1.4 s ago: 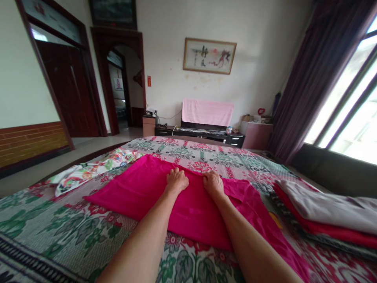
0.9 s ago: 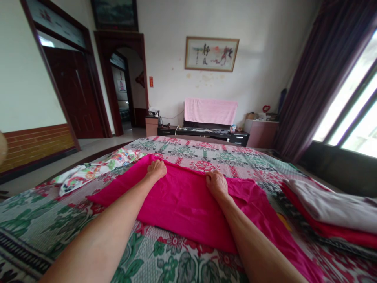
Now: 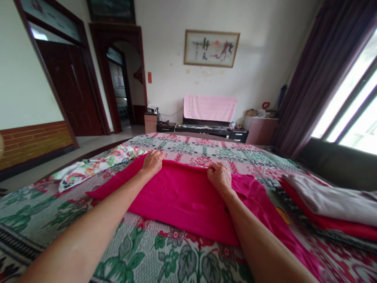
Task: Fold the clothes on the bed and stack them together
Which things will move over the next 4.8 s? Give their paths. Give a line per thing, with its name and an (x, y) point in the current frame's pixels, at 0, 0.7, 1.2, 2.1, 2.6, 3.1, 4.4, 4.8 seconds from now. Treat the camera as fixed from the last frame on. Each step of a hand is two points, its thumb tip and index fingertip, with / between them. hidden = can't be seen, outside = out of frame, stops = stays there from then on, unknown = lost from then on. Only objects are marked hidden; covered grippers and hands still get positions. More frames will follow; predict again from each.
left hand: (160, 160)/(163, 161) (155, 160)/(152, 160) (144, 153)/(145, 154) (141, 156)/(140, 160) (133, 156)/(134, 153) (135, 161)/(137, 157) (137, 163)/(138, 159) (148, 170)/(153, 153)
right hand: (212, 170)/(208, 170) (207, 173)/(207, 177) (207, 173)/(207, 177) (200, 175)/(198, 179) (203, 171)/(201, 172) (199, 176)/(200, 181) stops

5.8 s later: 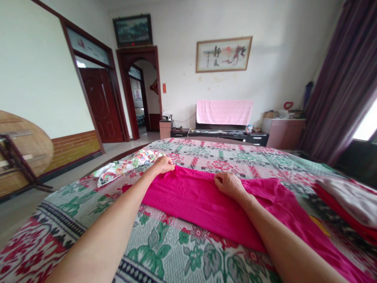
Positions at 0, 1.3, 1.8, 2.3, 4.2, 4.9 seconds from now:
left hand: (172, 168)/(172, 169) (171, 176)/(175, 158) (165, 161)/(168, 160) (151, 159)/(151, 155) (154, 166)/(155, 167) (171, 171)/(174, 172)
right hand: (217, 179)/(217, 185) (217, 179)/(218, 185) (217, 179)/(218, 184) (217, 179)/(217, 184) (225, 180)/(224, 186) (244, 192)/(245, 189)

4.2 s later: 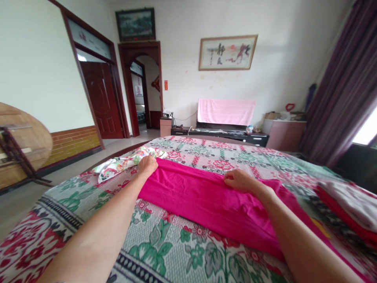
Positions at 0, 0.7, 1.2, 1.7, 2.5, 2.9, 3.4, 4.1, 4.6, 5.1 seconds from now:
left hand: (155, 163)/(155, 164) (172, 169)/(174, 170) (170, 166)/(174, 167) (174, 162)/(174, 162) (184, 172)/(176, 164) (158, 167)/(159, 165) (152, 177)/(152, 173) (149, 180)/(153, 179) (148, 177)/(149, 177) unknown
right hand: (226, 179)/(225, 185) (245, 192)/(245, 189) (255, 187)/(248, 188) (241, 177)/(236, 180) (209, 184)/(209, 176) (209, 184)/(209, 176) (209, 184)/(208, 176) (222, 208)/(217, 204) (224, 203)/(222, 205) (252, 189)/(248, 189)

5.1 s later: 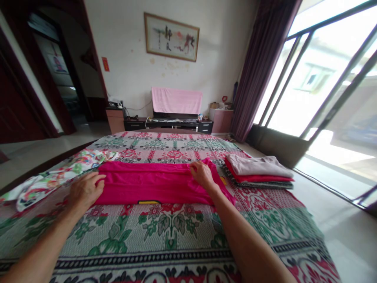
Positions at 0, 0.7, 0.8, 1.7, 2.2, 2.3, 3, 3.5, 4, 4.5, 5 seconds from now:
right hand: (192, 169)/(190, 170) (212, 173)/(207, 172) (212, 174)/(207, 174) (201, 169)/(201, 164) (181, 171)/(177, 170) (170, 173)/(167, 173) (162, 171)/(162, 173) (149, 179)/(147, 176) stops

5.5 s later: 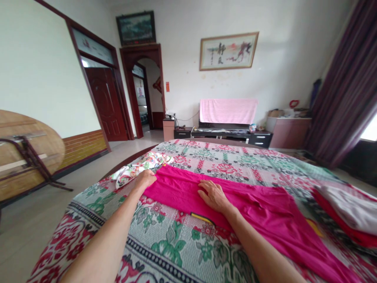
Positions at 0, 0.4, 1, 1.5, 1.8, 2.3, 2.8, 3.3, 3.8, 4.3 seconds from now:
magenta T-shirt: (214, 204) (214, 205) (218, 205) (244, 210) (243, 210) (237, 206) (239, 206) (242, 210) stops
left hand: (154, 178)/(153, 177) (159, 170)/(152, 174) (172, 165)/(170, 167) (195, 179)/(192, 180) (180, 185)/(177, 188) (176, 198)/(173, 196) (177, 209)/(180, 209) (185, 212)/(192, 213) (176, 193)/(168, 198) (172, 198)/(167, 200)
right hand: (199, 191)/(197, 186) (199, 191)/(197, 186) (215, 174)/(210, 172) (213, 178)/(208, 177) (210, 180)/(207, 182) (206, 176)/(204, 179) (202, 175)/(202, 172) (208, 175)/(209, 169) (203, 182)/(203, 177) (190, 178)/(191, 179)

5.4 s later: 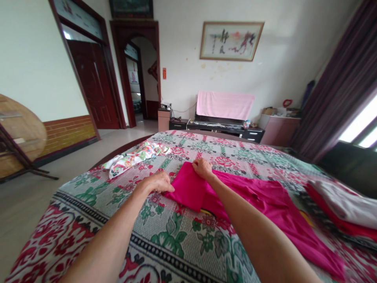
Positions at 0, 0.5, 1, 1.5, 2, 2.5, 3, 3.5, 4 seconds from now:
magenta T-shirt: (236, 198) (235, 198) (245, 200) (244, 203) (256, 209) (248, 206) (246, 208) (245, 207) (233, 201)
left hand: (173, 192)/(166, 193) (172, 192)/(166, 193) (174, 187)/(169, 187) (216, 192)/(216, 190) (229, 209)/(230, 207) (218, 195)/(216, 183) (220, 202)/(217, 189) (209, 192)/(206, 193) (196, 178)/(195, 179)
right hand: (193, 164)/(193, 165) (183, 162)/(188, 165) unknown

